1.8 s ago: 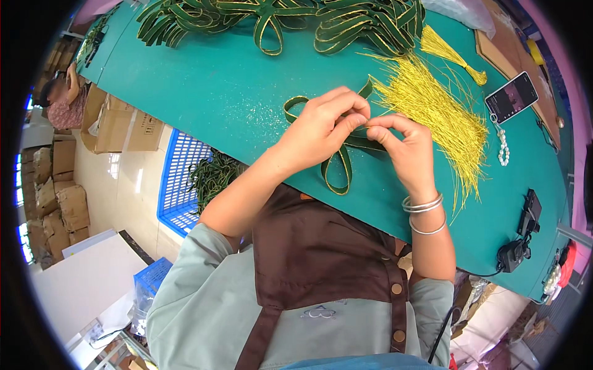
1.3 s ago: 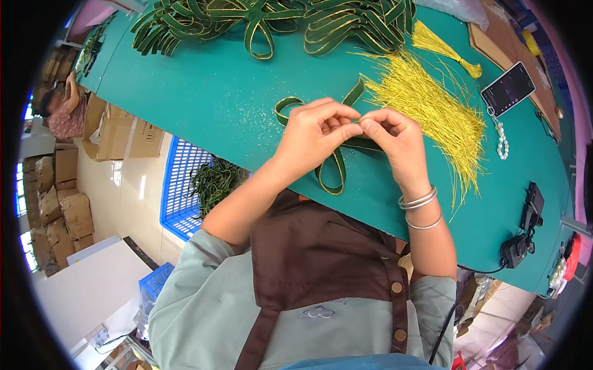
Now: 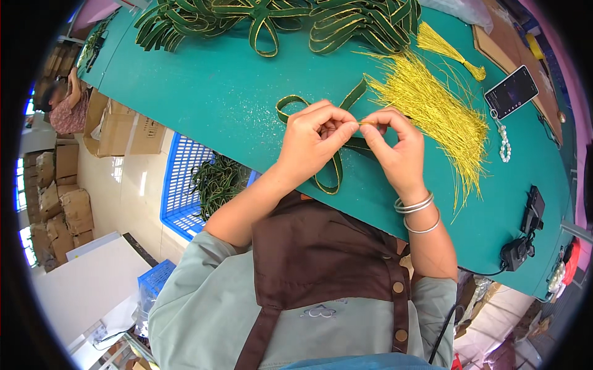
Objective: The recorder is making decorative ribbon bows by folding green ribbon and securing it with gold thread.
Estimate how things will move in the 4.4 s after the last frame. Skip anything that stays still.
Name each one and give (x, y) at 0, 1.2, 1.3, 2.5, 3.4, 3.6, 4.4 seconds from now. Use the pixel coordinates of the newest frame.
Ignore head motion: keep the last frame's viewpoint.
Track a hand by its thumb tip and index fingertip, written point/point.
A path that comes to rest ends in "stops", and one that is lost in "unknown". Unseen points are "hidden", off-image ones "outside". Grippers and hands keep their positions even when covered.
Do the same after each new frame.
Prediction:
green ribbon bow with gold edges: (330, 130) (335, 136) (335, 135) (318, 121) (318, 135) (324, 132) (330, 132)
gold thread strand: (359, 123) (360, 126) (360, 124) (323, 144) (317, 145) (323, 141) (333, 127)
left hand: (351, 126)/(350, 123) (339, 134)/(336, 128) (342, 132)/(336, 126) (320, 139)/(317, 137) (305, 140)/(309, 136) (313, 130)/(321, 122) (325, 134)/(322, 130)
right hand: (365, 130)/(367, 123) (377, 126)/(372, 126) (375, 128)/(371, 129) (331, 147)/(333, 140) (325, 147)/(328, 143) (331, 146)/(333, 140) (339, 131)/(339, 127)

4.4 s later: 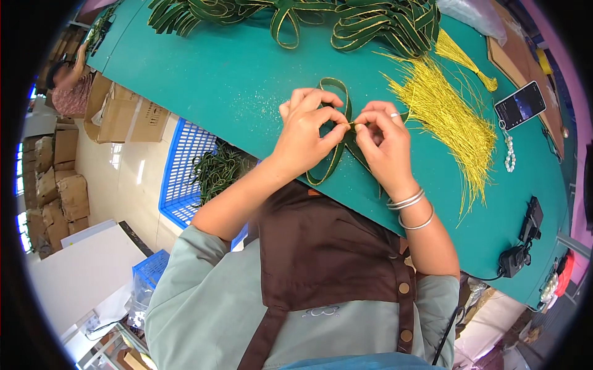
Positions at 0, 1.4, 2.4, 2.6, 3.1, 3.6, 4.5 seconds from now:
green ribbon bow with gold edges: (347, 129) (349, 132) (343, 136) (342, 137) (325, 124) (171, 186) hidden
gold thread strand: (351, 125) (352, 127) (366, 127) (362, 123) (343, 105) hidden hidden
gold thread strand: hidden hidden hidden hidden hidden (352, 132) (367, 119)
left hand: (342, 131)/(340, 127) (343, 136)/(342, 129) (354, 128)/(355, 124) (354, 125)/(354, 123) (330, 110)/(330, 106) (154, 179)/(148, 177) (284, 12)/outside
right hand: (357, 129)/(358, 125) (364, 131)/(365, 126) (369, 130)/(371, 123) (368, 126)/(370, 120) (359, 136)/(358, 125) (368, 129)/(365, 128) (377, 123)/(378, 122)

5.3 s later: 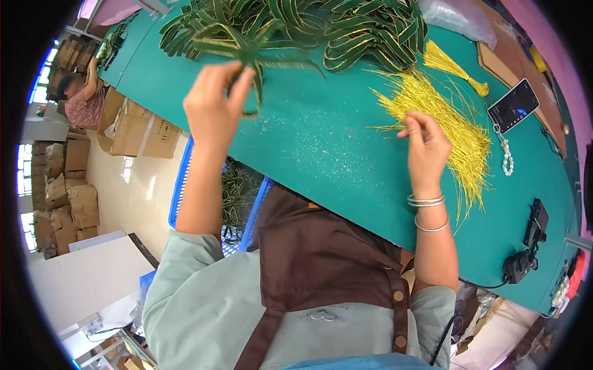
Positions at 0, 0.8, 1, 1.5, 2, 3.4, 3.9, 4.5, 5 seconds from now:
green ribbon bow with gold edges: (248, 54) (340, 140) (340, 139) (339, 141) (344, 143) (347, 147) (347, 147) (347, 150) (343, 144)
gold thread strand: (397, 135) (351, 143) (341, 141) (354, 139) (362, 129) (375, 133) (374, 131) (339, 153) (333, 139)
left hand: (250, 72)/(237, 67) (325, 142)/(330, 128) (326, 142)/(330, 130) (304, 122)/(304, 119) (362, 137)/(366, 125) (364, 140)/(363, 136) (364, 137)/(362, 134) (338, 143)/(339, 157) (322, 138)/(323, 135)
right hand: (406, 118)/(405, 113) (357, 145)/(359, 145) (348, 144)/(351, 143) (368, 141)/(369, 139) (363, 137)/(361, 133) (384, 135)/(383, 129) (386, 137)/(386, 131) (350, 162)/(350, 157) (341, 152)/(342, 147)

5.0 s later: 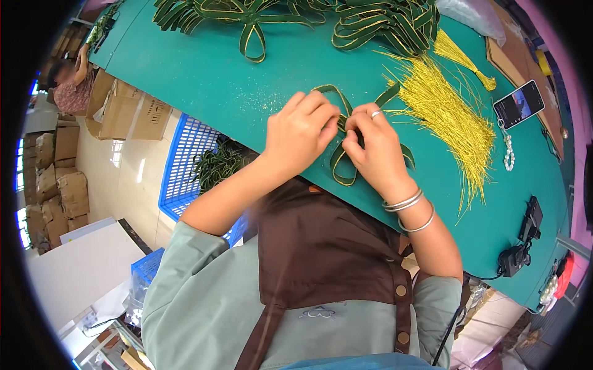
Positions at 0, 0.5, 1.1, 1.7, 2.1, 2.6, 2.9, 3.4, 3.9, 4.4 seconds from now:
green ribbon bow with gold edges: (350, 126) (356, 124) (357, 124) (359, 125) (359, 125) (361, 126) (357, 129) (343, 128) (199, 184) hidden
gold thread strand: (343, 120) (361, 122) (361, 119) (362, 121) (362, 122) (378, 119) (380, 121) (366, 122) hidden hidden
left hand: (331, 118)/(333, 115) (352, 121)/(352, 116) (353, 120)/(351, 116) (354, 125)/(353, 121) (355, 127)/(354, 122) (369, 125)/(371, 120) (370, 123)/(369, 120) (346, 122)/(347, 117) (169, 170)/(161, 163) (245, 43)/(236, 37)
right hand: (349, 134)/(351, 129) (363, 125)/(366, 120) (365, 121)/(366, 117) (367, 124)/(367, 120) (368, 125)/(367, 122) (381, 123)/(383, 120) (383, 123)/(387, 121) (381, 125)/(383, 120) (423, 101)/(424, 100) (434, 101)/(435, 101)

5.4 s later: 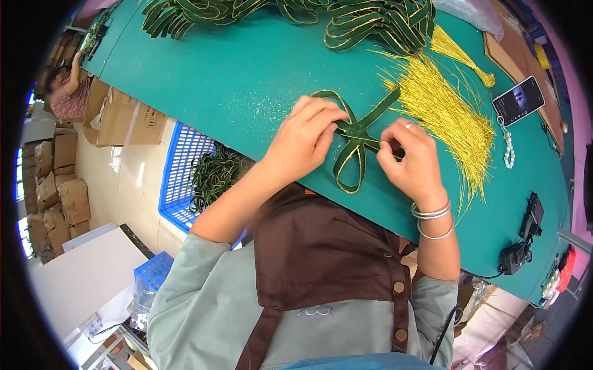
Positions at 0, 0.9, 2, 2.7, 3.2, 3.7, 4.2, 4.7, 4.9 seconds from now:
gold thread strand: (369, 140) (366, 136) (387, 130) (386, 127) (386, 131) (392, 125) (388, 122) (387, 124) (385, 126)
left hand: (332, 126)/(344, 115) (338, 137)/(345, 125) (374, 127)/(381, 123) (378, 130)/(379, 126) (378, 132)/(376, 129) (380, 131)/(378, 128) (375, 127)/(371, 128) stops
right hand: (387, 142)/(389, 143) (385, 140)/(388, 139) (384, 132)/(377, 123) (392, 126)/(388, 121) (394, 125)/(389, 118) (402, 125)/(395, 118) (396, 134)/(398, 121) stops

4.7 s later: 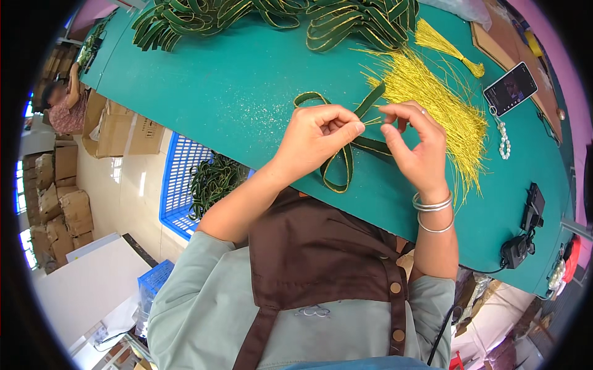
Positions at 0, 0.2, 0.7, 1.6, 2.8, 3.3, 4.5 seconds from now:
green ribbon bow with gold edges: (342, 132) (342, 132) (340, 132) (330, 126) (332, 130) stops
gold thread strand: (372, 121) (369, 123) (353, 134) (330, 141) (337, 123) (336, 131) (347, 130)
left hand: (358, 128)/(356, 129) (357, 129)/(356, 129) (328, 131)/(332, 135) (317, 145)/(319, 137) (329, 130)/(327, 125) (330, 136)/(327, 131) (334, 137)/(337, 131)
right hand: (382, 127)/(383, 119) (382, 126)/(381, 119) (370, 134)/(371, 131) (342, 142)/(343, 138) (346, 127)/(346, 123) (344, 130)/(344, 127) (355, 131)/(357, 127)

